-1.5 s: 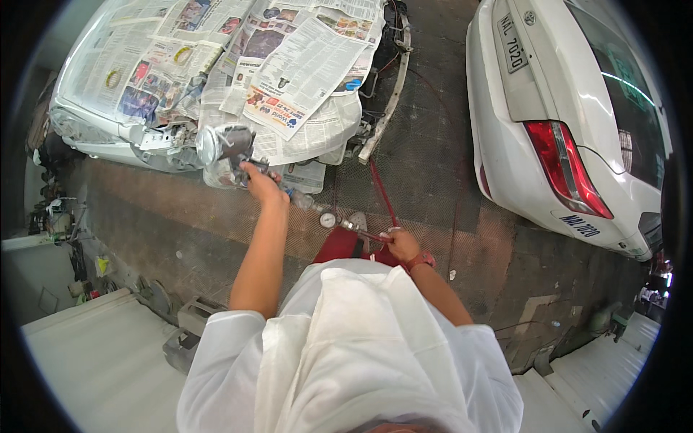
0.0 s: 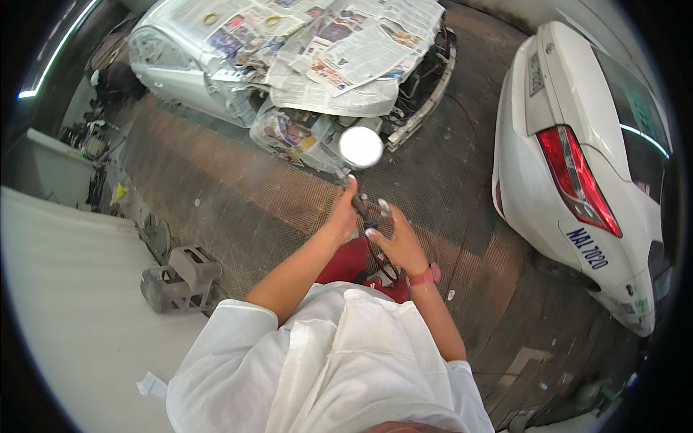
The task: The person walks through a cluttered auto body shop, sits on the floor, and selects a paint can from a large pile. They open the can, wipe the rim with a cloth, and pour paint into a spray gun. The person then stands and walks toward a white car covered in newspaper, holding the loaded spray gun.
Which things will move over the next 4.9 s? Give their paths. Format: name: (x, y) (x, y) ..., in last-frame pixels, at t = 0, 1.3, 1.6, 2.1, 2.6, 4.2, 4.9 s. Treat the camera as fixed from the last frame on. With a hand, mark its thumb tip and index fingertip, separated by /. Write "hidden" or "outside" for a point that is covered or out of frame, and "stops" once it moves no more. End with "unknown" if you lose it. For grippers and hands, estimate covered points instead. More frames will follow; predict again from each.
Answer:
metal spray gun with paint cup: (353, 180) (192, 225) (190, 233) (189, 231) (187, 228) (201, 233) (187, 255)
round white paint cup lid: (361, 147) (186, 195) (183, 202) (179, 199) (177, 197) (197, 201) (187, 225)
red air hose: (379, 263) (222, 319) (221, 324) (220, 330) (220, 332) (221, 316) (211, 315)
left hand: (346, 177)/(359, 181) (230, 274)/(235, 267) (230, 277)/(234, 274) (229, 280)/(232, 276) (223, 282)/(227, 277) (207, 270)/(214, 266) (176, 246)/(183, 243)
right hand: (370, 235)/(387, 207) (187, 233)/(206, 236) (186, 237)/(202, 242) (187, 241)/(201, 240) (186, 237)/(201, 238) (195, 243)/(214, 237) (183, 266)/(195, 256)

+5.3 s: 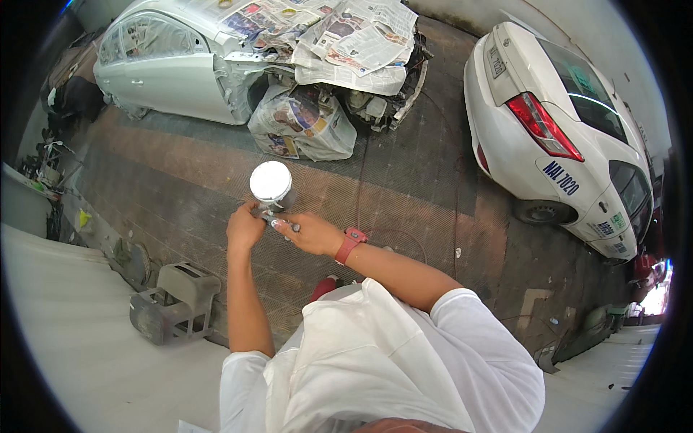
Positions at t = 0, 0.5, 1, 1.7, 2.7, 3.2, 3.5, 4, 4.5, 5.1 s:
metal spray gun with paint cup: (271, 211) (266, 220) (267, 219) (266, 218) (266, 217) (266, 214) (266, 214) (281, 174) (286, 147) (278, 152)
round white paint cup lid: (271, 181) (264, 190) (264, 188) (263, 185) (262, 182) (263, 178) (263, 179) (294, 126) (304, 98) (298, 98)
red air hose: (412, 234) (400, 233) (401, 236) (399, 238) (347, 273) (342, 271) (341, 273) (323, 267) (315, 272) (313, 278)
left hand: (261, 216)/(255, 205) (254, 232)/(253, 218) (255, 231)/(252, 219) (254, 230)/(252, 218) (254, 227)/(250, 215) (253, 225)/(250, 215) (254, 224)/(250, 216) (254, 222)/(242, 214) (305, 227)/(301, 213) (325, 221)/(314, 207)
right hand: (277, 224)/(278, 222) (272, 232)/(273, 234) (271, 231)/(273, 231) (270, 229)/(271, 231) (268, 226)/(274, 232) (269, 223)/(276, 230) (268, 222)/(277, 230) (284, 179)/(285, 190) (292, 152)/(291, 172) (285, 154)/(287, 164)

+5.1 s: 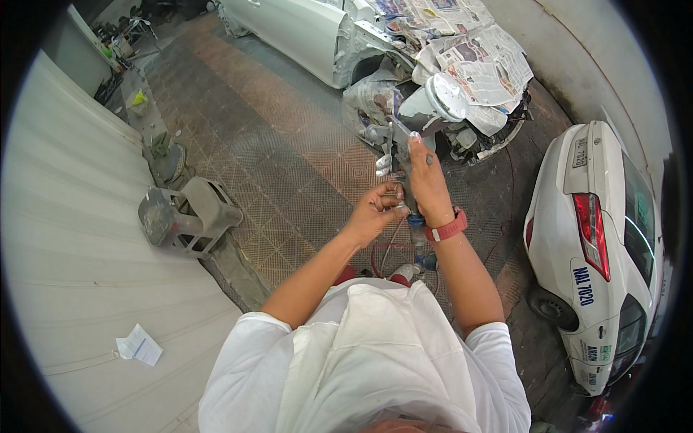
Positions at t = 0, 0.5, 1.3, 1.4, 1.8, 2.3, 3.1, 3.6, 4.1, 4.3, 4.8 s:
metal spray gun with paint cup: (405, 130) (402, 134) (360, 170) (359, 170) (357, 169) (367, 161) (518, 155) (563, 145) (566, 117) (567, 108) (571, 89)
round white paint cup lid: (447, 96) (443, 102) (387, 133) (385, 133) (383, 134) (393, 130) (543, 143) (582, 137) (580, 112) (580, 103) (583, 85)
red air hose: (375, 258) (373, 260) (373, 263) (373, 263) (375, 262) (399, 269) (518, 227) (570, 224) hidden hidden hidden
left hand: (406, 212)/(403, 195) (363, 184)/(356, 167) (338, 162)/(327, 129) (338, 165)/(326, 131) (336, 168)/(325, 136) (345, 162)/(335, 131) (502, 150)/(500, 125) (552, 139)/(549, 121) (558, 112)/(555, 101) (559, 103)/(557, 93) (563, 84)/(561, 77)
right hand: (416, 135)/(403, 144) (403, 144)/(392, 152) (361, 179)/(356, 174) (361, 179)/(356, 177) (361, 175)/(353, 177) (370, 172)/(363, 174) (534, 169)/(519, 166) (575, 153)/(564, 151) (575, 118)/(568, 119) (576, 108)/(569, 109) (580, 89)/(575, 89)

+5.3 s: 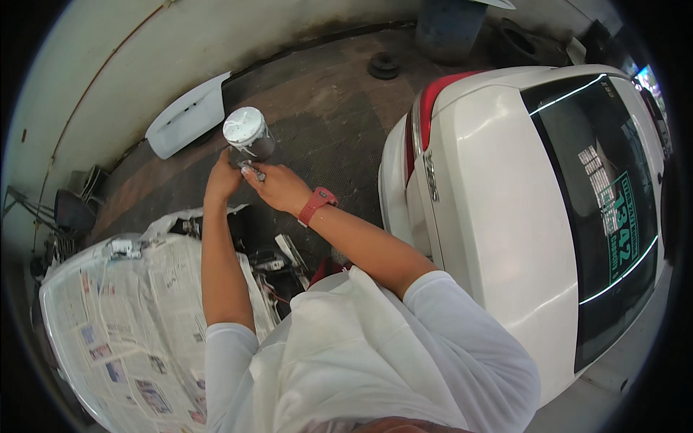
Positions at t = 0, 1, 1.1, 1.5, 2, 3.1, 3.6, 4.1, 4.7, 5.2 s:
metal spray gun with paint cup: (251, 160) (258, 29) (255, 22) (257, 8) (264, 1) outside outside outside outside outside
round white paint cup lid: (244, 126) (259, 9) (257, 3) outside outside outside outside outside outside outside
left hand: (243, 168)/(228, 148) (251, 39)/(241, 34) (250, 33)/(241, 29) (250, 16)/(244, 13) (256, 11)/(250, 9) outside (270, 24)/(265, 26) (274, 32)/(272, 36) (277, 27)/(276, 30) outside
right hand: (247, 172)/(252, 171) (254, 25)/(257, 34) (252, 18)/(255, 26) (252, 4)/(257, 11) outside/(264, 3) outside outside outside outside outside

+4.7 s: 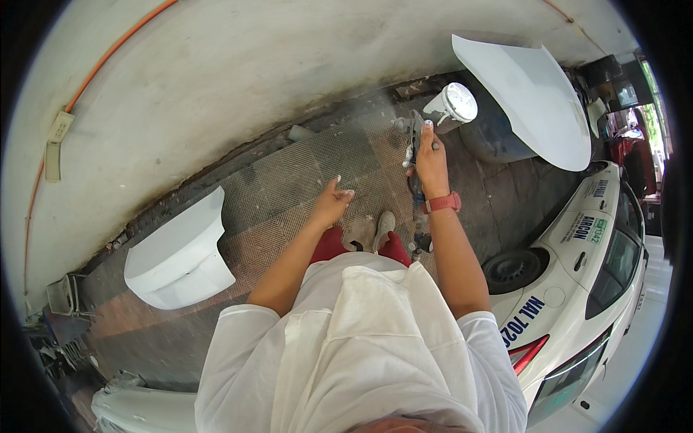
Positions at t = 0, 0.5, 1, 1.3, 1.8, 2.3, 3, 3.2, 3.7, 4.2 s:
metal spray gun with paint cup: (422, 126) (375, 104) (323, 93) (341, 110) (341, 103) (365, 73) (343, 91) (331, 93) (363, 63) (350, 82)
round white paint cup lid: (460, 102) (393, 72) (339, 45) (316, 71) (307, 302) (306, 224) (310, 261) (311, 259) (330, 260) (333, 209)
red air hose: hidden hidden hidden hidden (379, 165) (396, 150) (391, 155) (390, 157) (385, 160) (392, 174)
left hand: (352, 194)/(337, 179) (384, 101)/(354, 31) (348, 59)/(330, 7) (327, 78)/(279, 57) (323, 288)/(280, 305) (317, 221)/(269, 227) (326, 252)/(278, 262) (327, 249)/(280, 263) (345, 249)/(300, 270) (348, 204)/(303, 208)
right hand: (426, 124)/(415, 130) (364, 113)/(364, 116) (316, 100)/(320, 104) (331, 110)/(332, 110) (349, 94)/(340, 105) (370, 67)/(362, 79) (341, 97)/(338, 92) (338, 92)/(332, 103) (377, 59)/(360, 64) (359, 78)/(346, 91)

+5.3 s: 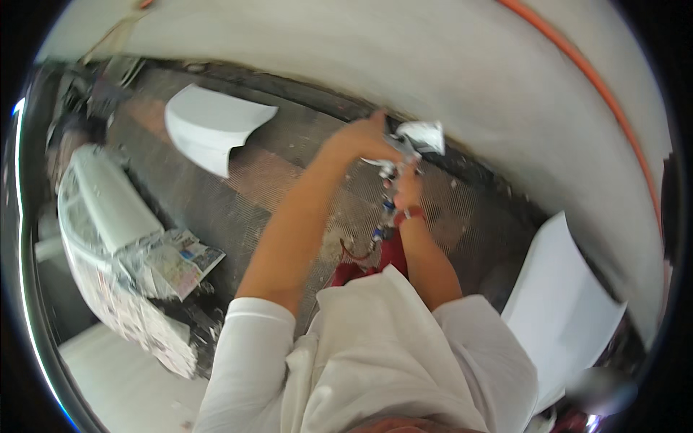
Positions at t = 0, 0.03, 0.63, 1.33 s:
metal spray gun with paint cup: (404, 149) (402, 148) (281, 171) (258, 322)
round white paint cup lid: hidden hidden (227, 199) (224, 351)
red air hose: (350, 253) (349, 254) (343, 278) (295, 339)
left hand: (395, 163)/(376, 111) (396, 162)/(375, 110) (244, 204)/(195, 181) (235, 351)/(205, 346)
right hand: (413, 156)/(396, 163) (414, 154)/(396, 162) (276, 200)/(275, 181) (266, 331)/(260, 321)

